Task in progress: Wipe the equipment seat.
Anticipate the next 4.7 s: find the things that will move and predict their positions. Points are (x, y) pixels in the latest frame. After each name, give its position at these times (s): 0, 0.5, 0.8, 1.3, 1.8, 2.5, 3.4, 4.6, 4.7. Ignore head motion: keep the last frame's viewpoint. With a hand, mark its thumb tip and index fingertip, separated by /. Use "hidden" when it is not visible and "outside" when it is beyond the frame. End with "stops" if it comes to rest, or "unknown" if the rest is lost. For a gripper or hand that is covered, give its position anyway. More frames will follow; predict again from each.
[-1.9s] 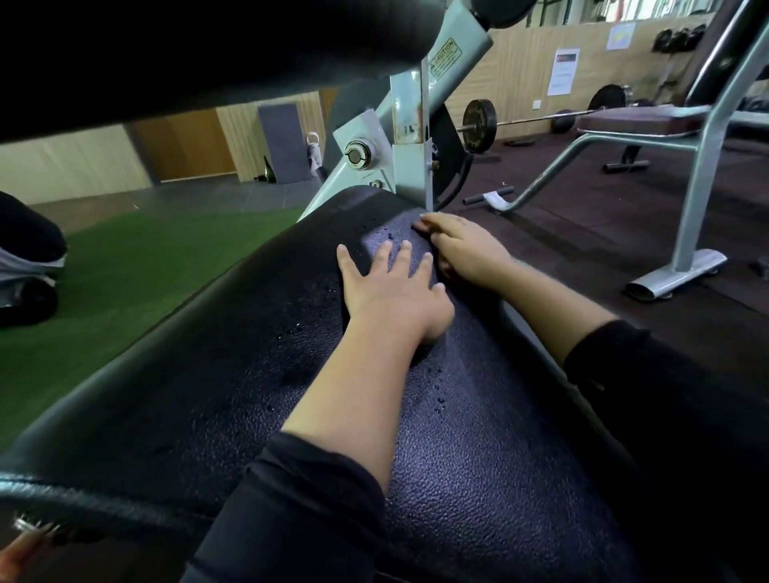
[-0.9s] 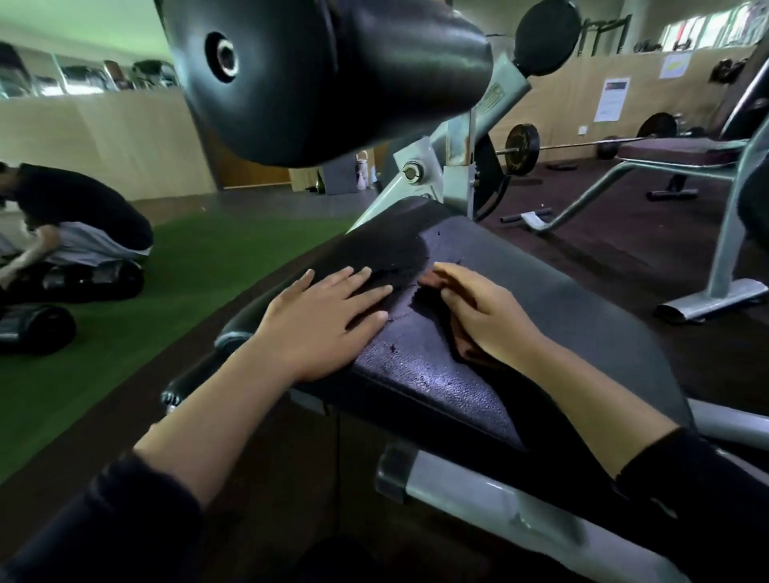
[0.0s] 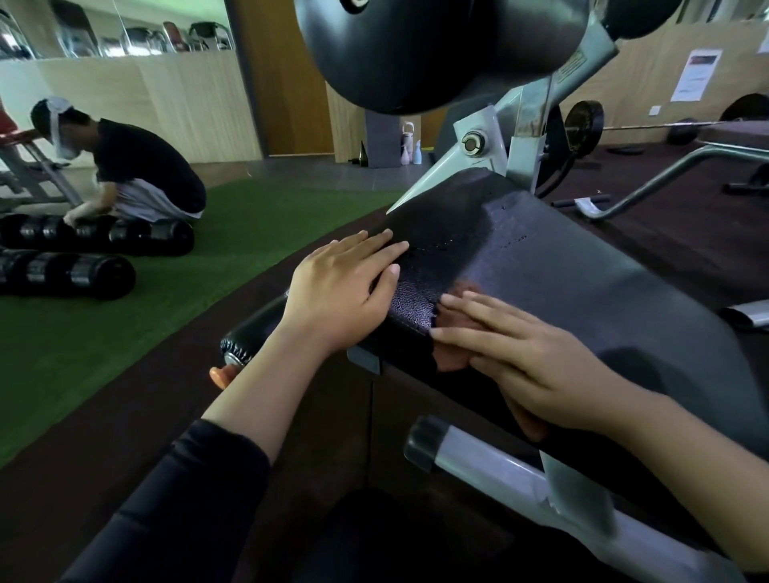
small brown towel: (463, 349) (460, 351) (472, 303) (484, 312) (491, 281) (497, 264) (511, 235) stops
left hand: (391, 259)/(402, 240) (387, 257)/(402, 239) (388, 260)/(403, 238) (414, 241)/(428, 219) (439, 228)/(447, 209) (438, 219)/(439, 196) (439, 212)/(441, 191) (470, 206)/(454, 183) (468, 204)/(454, 183)
right hand: (474, 353)/(435, 326) (463, 361)/(424, 336) (466, 287)/(438, 262) (487, 310)/(455, 283) (488, 281)/(469, 247) (497, 265)/(466, 246) (500, 222)/(486, 203) (512, 229)/(490, 209) (506, 226)/(488, 206)

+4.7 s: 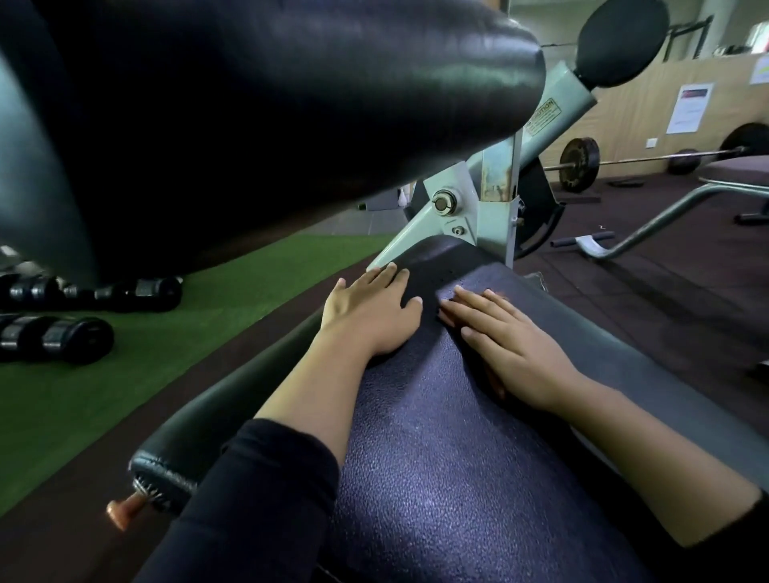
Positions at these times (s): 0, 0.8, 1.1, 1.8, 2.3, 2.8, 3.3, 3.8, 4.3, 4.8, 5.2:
small brown towel: (471, 344) (467, 321) (462, 277) (441, 261) (433, 289) (426, 291) (413, 286) (409, 299) (374, 307) (377, 304) (408, 308)
left hand: (416, 293)/(404, 263) (411, 287)/(405, 262) (411, 288)/(404, 262) (399, 278)/(380, 261) (397, 279)/(384, 262) (397, 277)/(382, 258) (384, 278)/(372, 264) (340, 348)/(342, 305) (313, 345)/(302, 305) (304, 345)/(299, 319) (305, 347)/(299, 324)
right hand: (460, 326)/(438, 298) (460, 287)/(447, 262) (464, 261)/(447, 247) (431, 245)/(413, 242) (403, 267)/(384, 266) (401, 267)/(380, 262) (398, 264)/(387, 258) (409, 283)/(388, 262) (360, 278)/(342, 275) (356, 276)/(335, 278) (384, 285)/(354, 274)

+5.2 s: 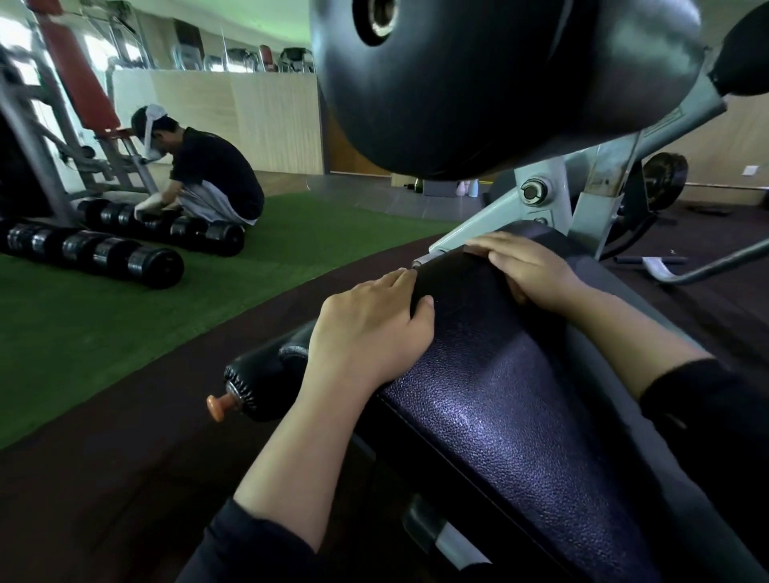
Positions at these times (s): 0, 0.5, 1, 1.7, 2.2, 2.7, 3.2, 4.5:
small brown towel: (507, 279) (506, 290) (479, 309) (449, 322) (443, 329) (422, 313) (416, 330) (358, 340)
left hand: (431, 289)/(417, 272) (424, 287)/(412, 278) (361, 311)/(369, 292) (335, 321)/(351, 300) (334, 317)/(348, 306) (352, 292)/(346, 283) (434, 315)/(407, 284) (406, 346)/(375, 323)
right hand: (487, 254)/(461, 239) (483, 262)/(457, 248) (464, 297)/(435, 271) (433, 302)/(400, 283) (423, 309)/(388, 287) (446, 250)/(425, 238) (456, 277)/(447, 260) (458, 278)/(446, 257)

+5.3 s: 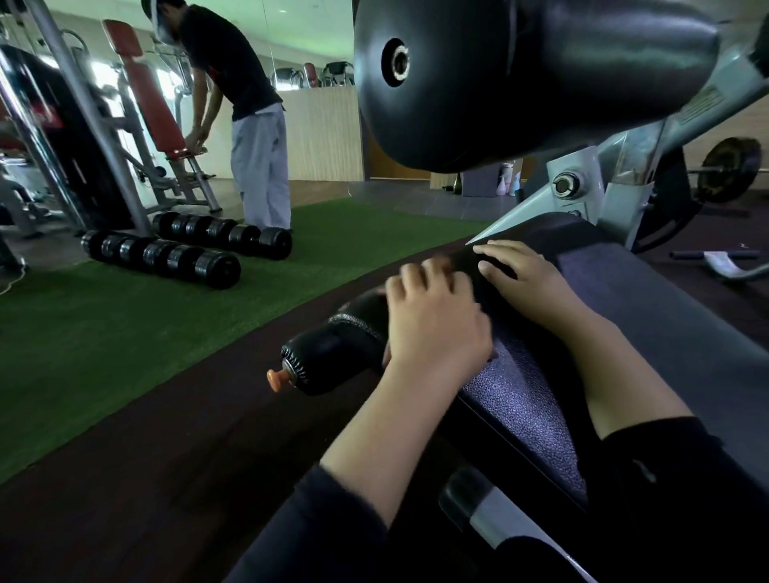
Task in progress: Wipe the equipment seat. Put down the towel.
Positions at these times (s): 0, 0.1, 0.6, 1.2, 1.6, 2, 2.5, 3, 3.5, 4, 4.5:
small brown towel: (435, 307) (465, 315) (440, 324) (485, 303) (565, 301) (701, 307) outside hidden hidden hidden outside
left hand: (472, 309)/(446, 289) (498, 296)/(482, 271) (405, 276)/(407, 273) (462, 266)/(464, 246) (554, 234)/(541, 241) (642, 261)/(620, 281) outside unknown
right hand: (481, 263)/(472, 248) (489, 258)/(481, 244) (440, 284)/(433, 256) (503, 279)/(487, 253) (576, 279)/(567, 274) (707, 268)/(705, 275) outside unknown

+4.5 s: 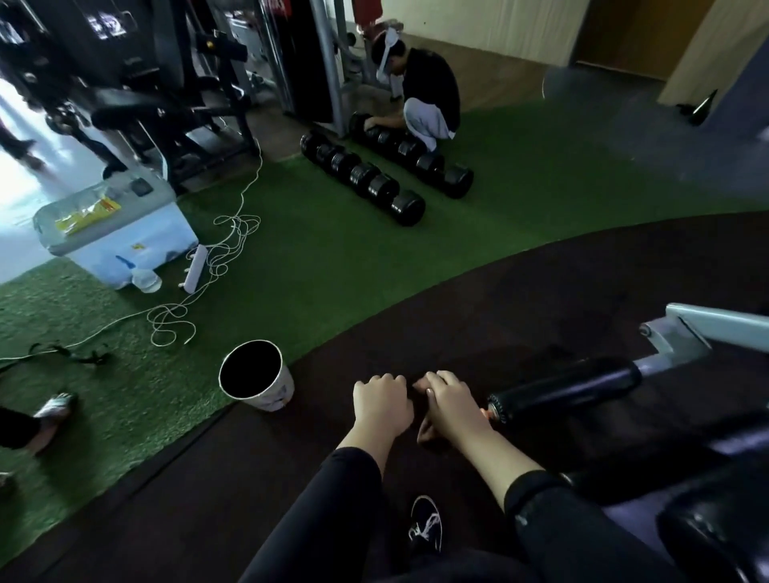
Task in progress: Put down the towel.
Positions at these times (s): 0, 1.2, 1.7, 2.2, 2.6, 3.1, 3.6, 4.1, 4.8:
small brown towel: (428, 414) (497, 197) (561, 145) (610, 103) (667, 87) (736, 66) outside outside outside
left hand: (405, 391)/(397, 383) (488, 166)/(489, 169) (555, 119)/(556, 122) (604, 82)/(605, 86) (664, 70)/(665, 74) (727, 53)/(725, 58) outside outside outside
right hand: (429, 401)/(423, 376) (509, 180)/(515, 179) (573, 130)/(577, 131) (623, 92)/(626, 92) (680, 76)/(683, 77) (750, 53)/(750, 57) outside outside outside

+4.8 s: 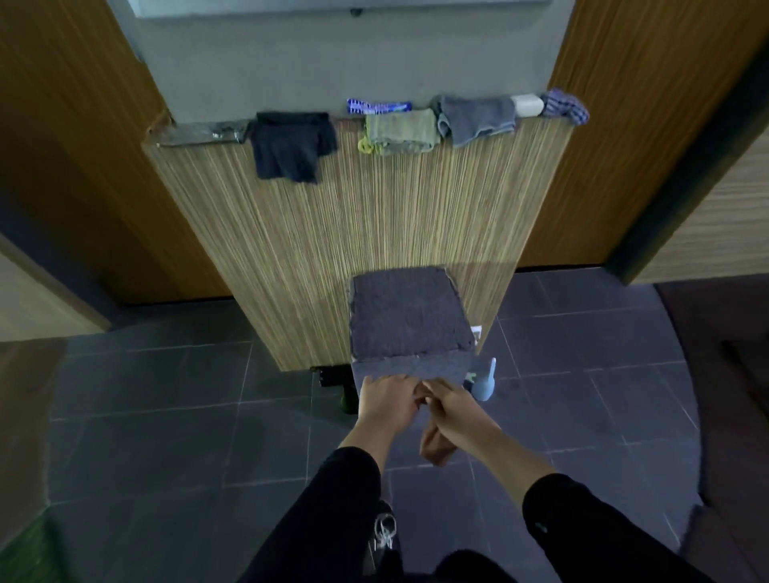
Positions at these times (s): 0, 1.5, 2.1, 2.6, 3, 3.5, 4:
small brown towel: (434, 428) (410, 257) (397, 255) (400, 257) (397, 256) (394, 257) (402, 252)
left hand: (417, 393)/(418, 381) (395, 248)/(401, 245) (390, 248)/(394, 245) (394, 252)/(394, 248) (392, 244)/(395, 241) (383, 240)/(387, 238) (405, 264)/(399, 256)
right hand: (432, 395)/(419, 384) (412, 254)/(410, 251) (406, 248)/(403, 246) (401, 243)/(400, 240) (401, 250)/(403, 238) (397, 260)/(397, 258) (401, 244)/(402, 244)

